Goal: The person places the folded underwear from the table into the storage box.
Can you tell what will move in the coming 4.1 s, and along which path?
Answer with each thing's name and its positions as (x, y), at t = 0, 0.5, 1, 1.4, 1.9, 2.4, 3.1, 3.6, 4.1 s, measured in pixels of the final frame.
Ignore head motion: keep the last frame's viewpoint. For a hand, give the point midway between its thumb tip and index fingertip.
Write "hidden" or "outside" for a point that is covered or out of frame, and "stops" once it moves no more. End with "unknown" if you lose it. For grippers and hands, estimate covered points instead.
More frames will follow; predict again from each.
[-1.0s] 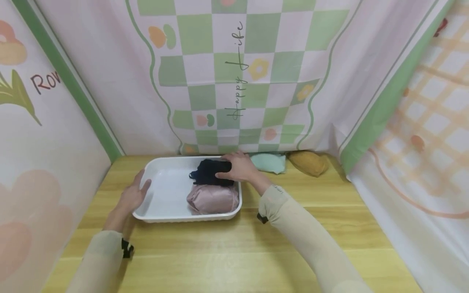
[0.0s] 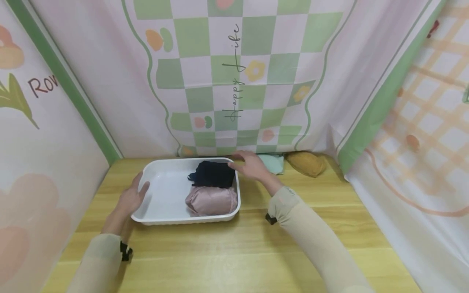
mint green folded underwear: (270, 164) (270, 164) (270, 164) (270, 164) (270, 164) (270, 164) (270, 164) (259, 162) (259, 160)
right hand: (240, 159) (246, 157) (255, 154) (260, 152) (267, 154) (272, 156) (274, 158) stops

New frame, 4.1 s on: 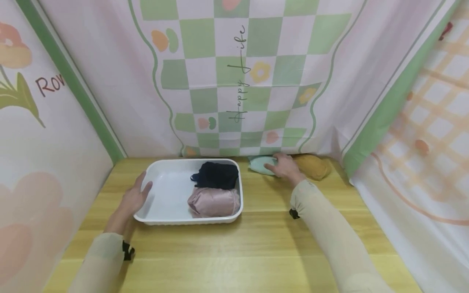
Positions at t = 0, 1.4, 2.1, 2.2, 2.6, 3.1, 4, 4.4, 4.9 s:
mint green folded underwear: (264, 164) (260, 163) (259, 166) (258, 166) (258, 166) (257, 162) (244, 156) (234, 154) (222, 156)
right hand: (280, 160) (280, 168) (280, 174) (281, 174) (280, 174) (276, 170) (266, 164) (257, 161) (247, 161)

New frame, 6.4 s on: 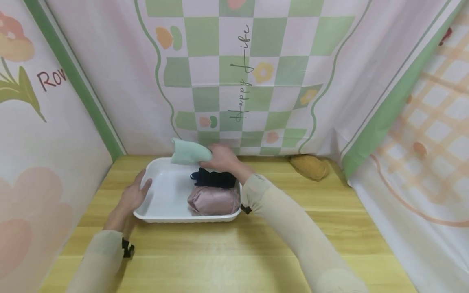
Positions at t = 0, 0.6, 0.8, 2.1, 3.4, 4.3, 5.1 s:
mint green folded underwear: (191, 152) (180, 155) (178, 157) (169, 168) (175, 184) stops
right hand: (214, 161) (203, 163) (198, 162) (194, 172) (195, 170) (200, 161) (211, 158)

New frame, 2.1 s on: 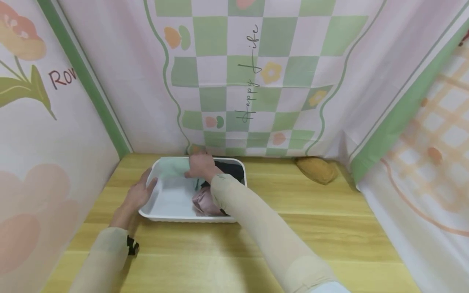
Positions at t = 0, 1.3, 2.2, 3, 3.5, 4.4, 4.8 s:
mint green folded underwear: (174, 167) (180, 183) stops
right hand: (200, 172) (200, 169) (206, 161) (217, 159) (229, 157) (248, 157) (253, 155)

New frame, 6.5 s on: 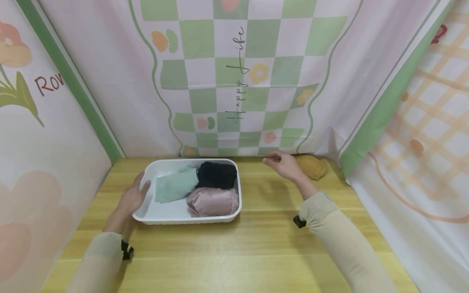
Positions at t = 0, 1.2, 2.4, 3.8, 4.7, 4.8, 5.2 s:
mustard yellow folded underwear: (311, 166) (311, 166) (311, 166) (303, 161) (300, 164) stops
right hand: (275, 157) (294, 162) (315, 163) (319, 164) (317, 171) stops

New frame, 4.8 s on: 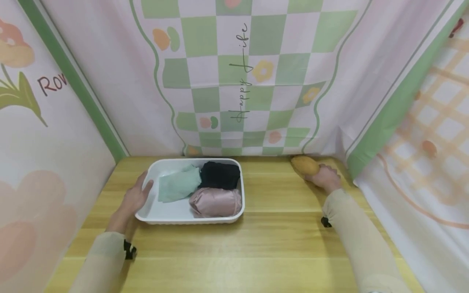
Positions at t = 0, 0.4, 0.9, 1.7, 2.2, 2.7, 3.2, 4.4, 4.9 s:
mustard yellow folded underwear: (305, 166) (303, 167) (302, 166) (295, 165) (289, 164) (281, 161) (275, 159) (257, 158) (245, 157)
right hand: (322, 172) (320, 174) (317, 176) (310, 177) (304, 174) (293, 169) (288, 170) (271, 167) (262, 165)

